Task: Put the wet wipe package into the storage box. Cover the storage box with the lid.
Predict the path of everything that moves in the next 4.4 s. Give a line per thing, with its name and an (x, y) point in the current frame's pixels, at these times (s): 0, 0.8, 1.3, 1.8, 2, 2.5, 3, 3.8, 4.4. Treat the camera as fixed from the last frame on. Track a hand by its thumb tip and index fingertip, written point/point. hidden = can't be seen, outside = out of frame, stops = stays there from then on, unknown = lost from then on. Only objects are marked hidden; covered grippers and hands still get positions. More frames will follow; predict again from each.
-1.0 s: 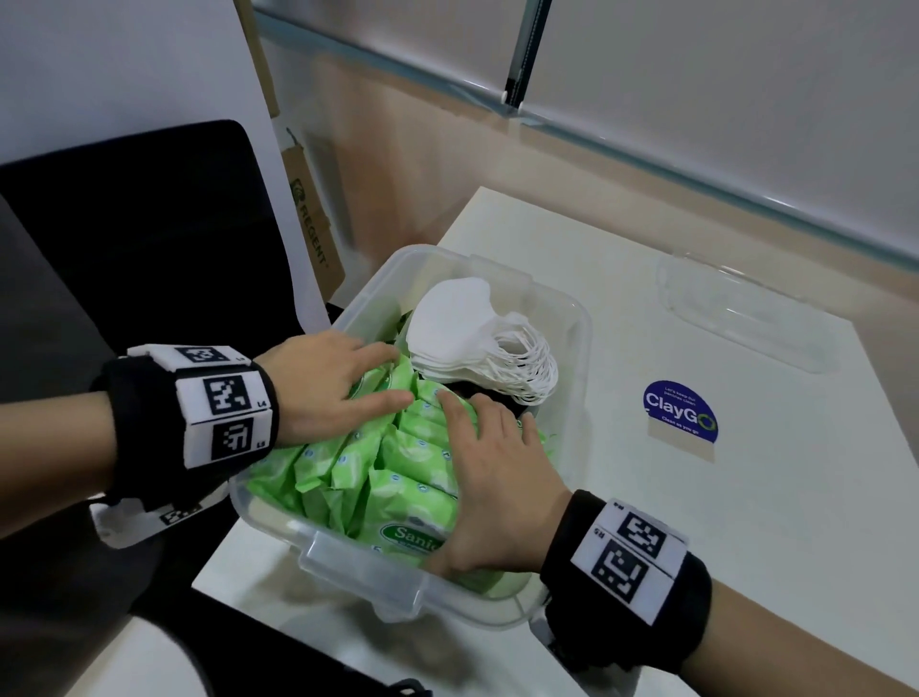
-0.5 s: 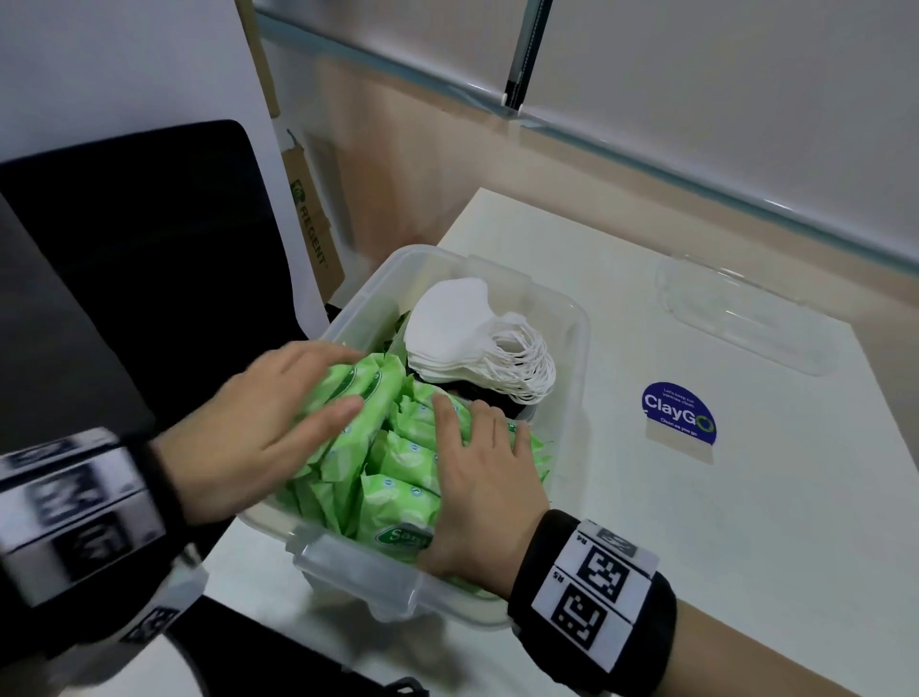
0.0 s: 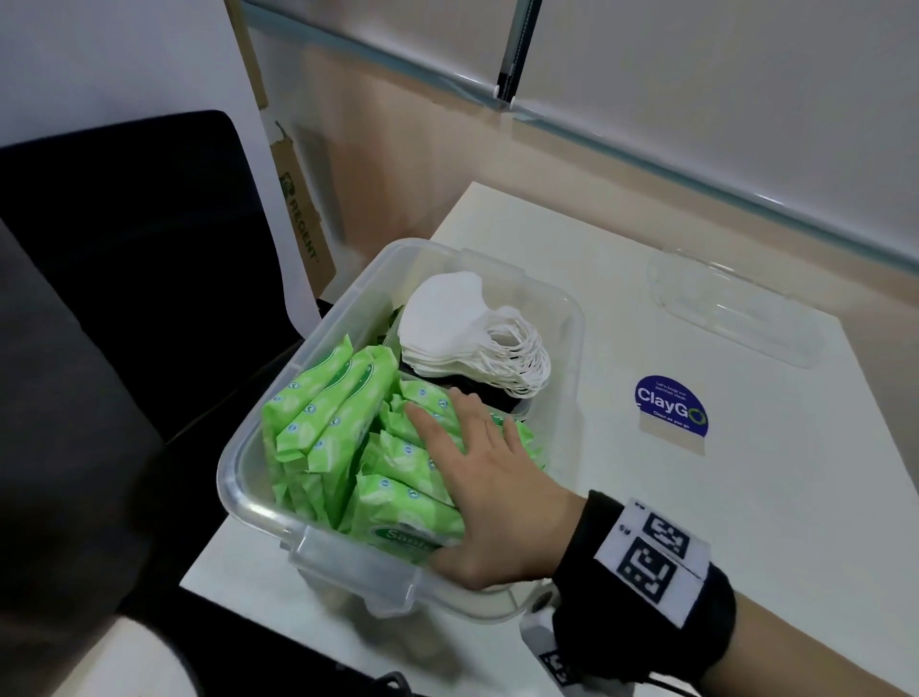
bunch of green wet wipe packs: (327, 424) hidden hidden hidden hidden (339, 398) stops

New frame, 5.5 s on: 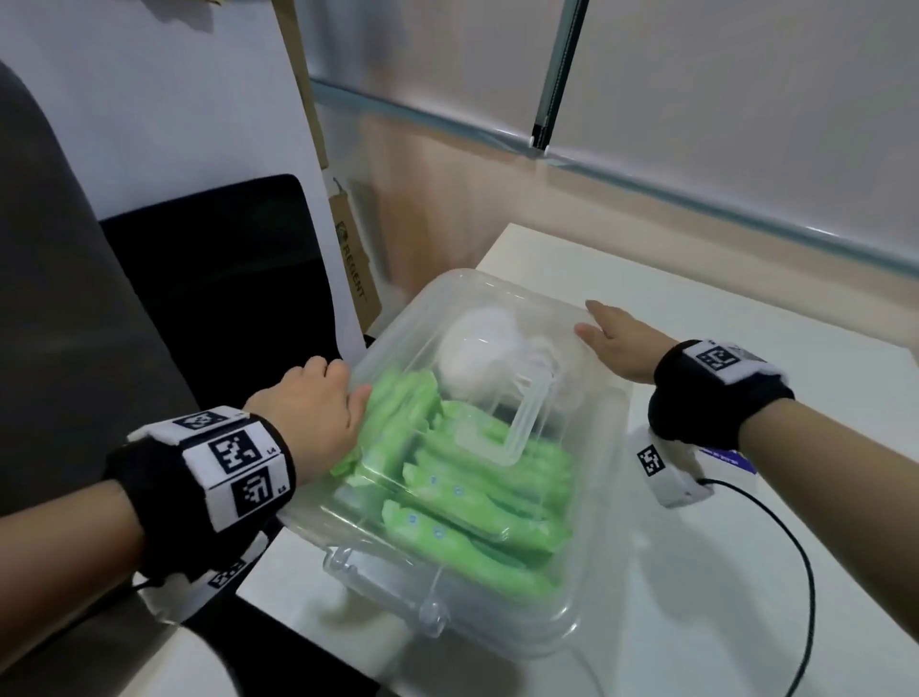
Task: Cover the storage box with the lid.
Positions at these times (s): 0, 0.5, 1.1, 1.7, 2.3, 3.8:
left hand: (365, 376)/(337, 381) (382, 377)/(377, 340) (469, 491)/(506, 436) (469, 495)/(504, 438) (348, 611)/(472, 514) (490, 516)/(425, 502)
right hand: (576, 328)/(588, 305) (550, 293)/(580, 342) (546, 319)/(564, 337) (544, 296)/(549, 289) (555, 297)/(555, 298) (565, 312)/(555, 297)

